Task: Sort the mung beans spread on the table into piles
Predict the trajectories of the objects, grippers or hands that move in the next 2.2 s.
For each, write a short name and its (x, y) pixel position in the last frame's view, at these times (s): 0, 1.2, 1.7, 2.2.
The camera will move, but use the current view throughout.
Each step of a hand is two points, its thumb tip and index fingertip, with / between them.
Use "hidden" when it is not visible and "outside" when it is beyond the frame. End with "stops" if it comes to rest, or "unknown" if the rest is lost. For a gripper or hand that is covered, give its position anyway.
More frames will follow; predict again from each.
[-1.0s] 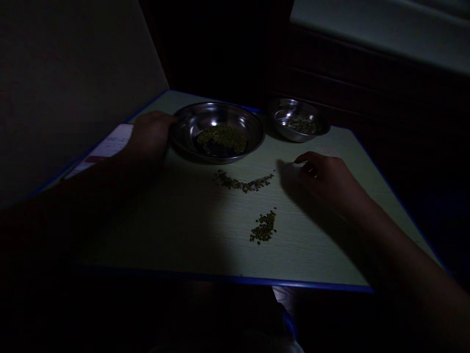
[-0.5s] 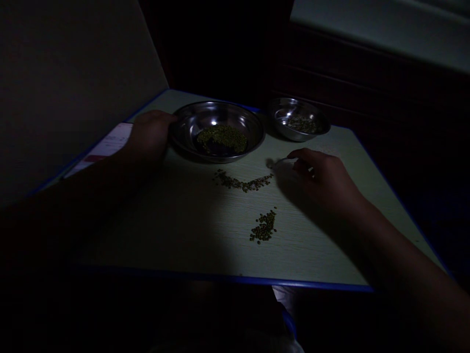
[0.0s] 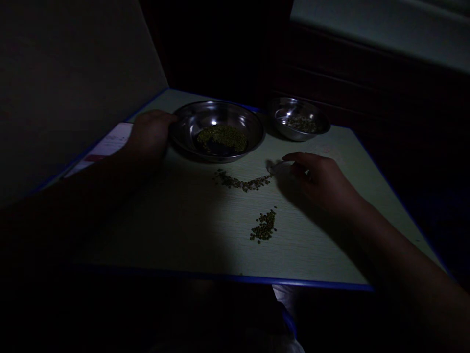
small translucent plastic spoon: (280, 168) (298, 161) (278, 163) (279, 171)
right hand: (296, 171)/(279, 162) (308, 164)/(298, 155) (295, 169)/(280, 158) (292, 174)/(277, 173)

